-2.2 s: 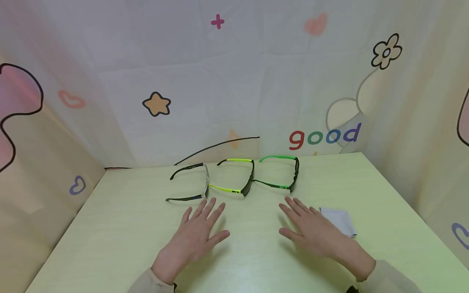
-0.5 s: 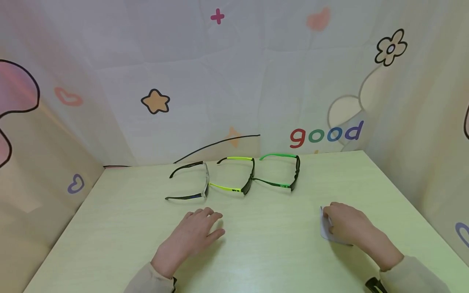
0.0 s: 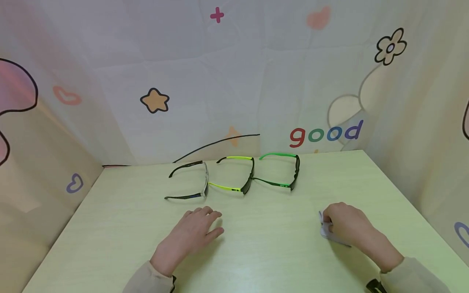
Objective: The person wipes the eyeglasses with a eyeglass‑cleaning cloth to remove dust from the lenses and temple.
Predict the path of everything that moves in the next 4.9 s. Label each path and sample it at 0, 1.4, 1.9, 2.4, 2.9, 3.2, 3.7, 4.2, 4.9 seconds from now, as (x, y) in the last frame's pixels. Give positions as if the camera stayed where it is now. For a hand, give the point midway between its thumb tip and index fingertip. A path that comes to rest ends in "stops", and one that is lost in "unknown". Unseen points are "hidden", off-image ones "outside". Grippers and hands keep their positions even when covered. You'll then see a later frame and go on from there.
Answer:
clear-framed sunglasses with black temples: (205, 178) (205, 178) (205, 178) (205, 179) (205, 178) (205, 176) (209, 171) (221, 169) (247, 175)
pale gray eyeglass-cleaning cloth: (331, 229) (317, 212) (314, 212) (311, 209) (308, 209) (306, 207) (303, 204) (296, 201) (280, 199)
left hand: (223, 218) (204, 192) (204, 195) (205, 194) (205, 192) (204, 189) (205, 187) (215, 186) (235, 194)
right hand: (324, 222) (310, 201) (307, 202) (306, 199) (303, 199) (302, 198) (300, 195) (294, 193) (279, 190)

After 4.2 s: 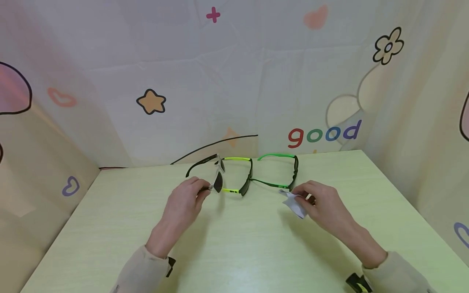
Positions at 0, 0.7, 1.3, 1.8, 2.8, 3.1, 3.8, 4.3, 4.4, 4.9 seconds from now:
clear-framed sunglasses with black temples: (218, 171) (245, 177) (259, 185) (262, 183) (262, 186) stops
pale gray eyeglass-cleaning cloth: (295, 203) (279, 201) (269, 201) (267, 204) (267, 204) (272, 200) (271, 204) (268, 211) (268, 212) (270, 206)
left hand: (213, 188) (233, 196) (246, 202) (251, 204) (254, 206) stops
right hand: (292, 195) (277, 192) (268, 190) (264, 195) (264, 196) (267, 192) (267, 197) (263, 204) (263, 204) (265, 199)

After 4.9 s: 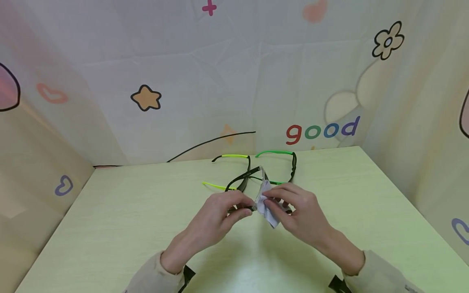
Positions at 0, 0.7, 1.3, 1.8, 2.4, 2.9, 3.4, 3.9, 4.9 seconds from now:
clear-framed sunglasses with black temples: (260, 186) (263, 188) (262, 187) (261, 185) (261, 185) (263, 185) (265, 189) (272, 194) (271, 192)
pale gray eyeglass-cleaning cloth: (268, 205) (274, 201) (269, 206) (268, 208) (269, 204) (273, 202) (279, 196) (284, 190) (282, 198)
left hand: (254, 207) (255, 209) (254, 208) (254, 206) (255, 207) (256, 210) (255, 211) (258, 217) (257, 215)
right hand: (264, 197) (269, 192) (264, 199) (263, 201) (265, 197) (268, 194) (277, 184) (279, 181) (277, 187)

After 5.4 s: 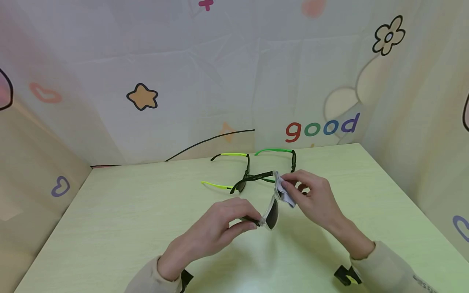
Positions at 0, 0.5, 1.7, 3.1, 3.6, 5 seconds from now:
clear-framed sunglasses with black temples: (273, 196) (275, 197) (275, 195) (278, 202) (277, 208) (274, 208)
pale gray eyeglass-cleaning cloth: (285, 191) (287, 191) (286, 193) (290, 194) (284, 199) (286, 205)
right hand: (281, 181) (282, 180) (281, 182) (285, 185) (282, 201) (281, 203)

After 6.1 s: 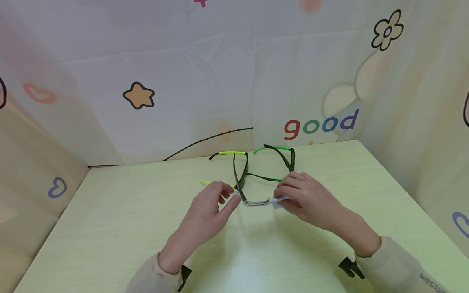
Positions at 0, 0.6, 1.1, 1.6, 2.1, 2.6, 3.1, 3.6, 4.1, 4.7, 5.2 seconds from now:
clear-framed sunglasses with black temples: (267, 199) (268, 199) (269, 196) (268, 194) (271, 193) (273, 194) (275, 198) stops
pale gray eyeglass-cleaning cloth: (279, 201) (277, 201) (275, 200) (274, 204) (268, 204) (263, 208) (263, 208) (260, 204) (265, 209) (260, 202) (263, 209)
left hand: (238, 194) (245, 198) (246, 197) (245, 198) (248, 200) (251, 200) stops
right hand: (276, 199) (274, 200) (274, 198) (273, 199) (267, 192) (260, 204) (258, 200) (258, 198) (258, 208) (261, 199) (257, 206)

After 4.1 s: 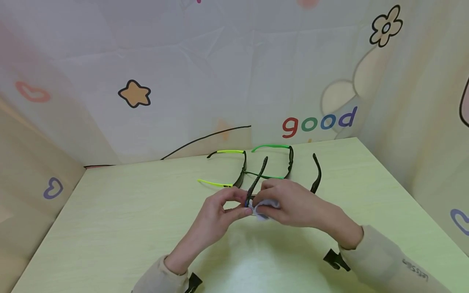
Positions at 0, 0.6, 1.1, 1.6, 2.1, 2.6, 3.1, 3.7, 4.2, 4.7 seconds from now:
clear-framed sunglasses with black temples: (275, 199) (273, 196) (274, 198) (272, 196) (273, 198) (271, 198) (264, 195) (259, 192) stops
pale gray eyeglass-cleaning cloth: (264, 208) (259, 201) (261, 208) (257, 200) (259, 208) (259, 205) (265, 193) (272, 194) (273, 198) (273, 189)
left hand: (253, 202) (251, 202) (251, 202) (251, 201) (251, 202) (251, 201) (243, 198) (239, 193) (238, 192) (236, 190)
right hand: (256, 207) (259, 198) (256, 205) (258, 197) (254, 205) (255, 201) (262, 186) (272, 187) (264, 199) (273, 194)

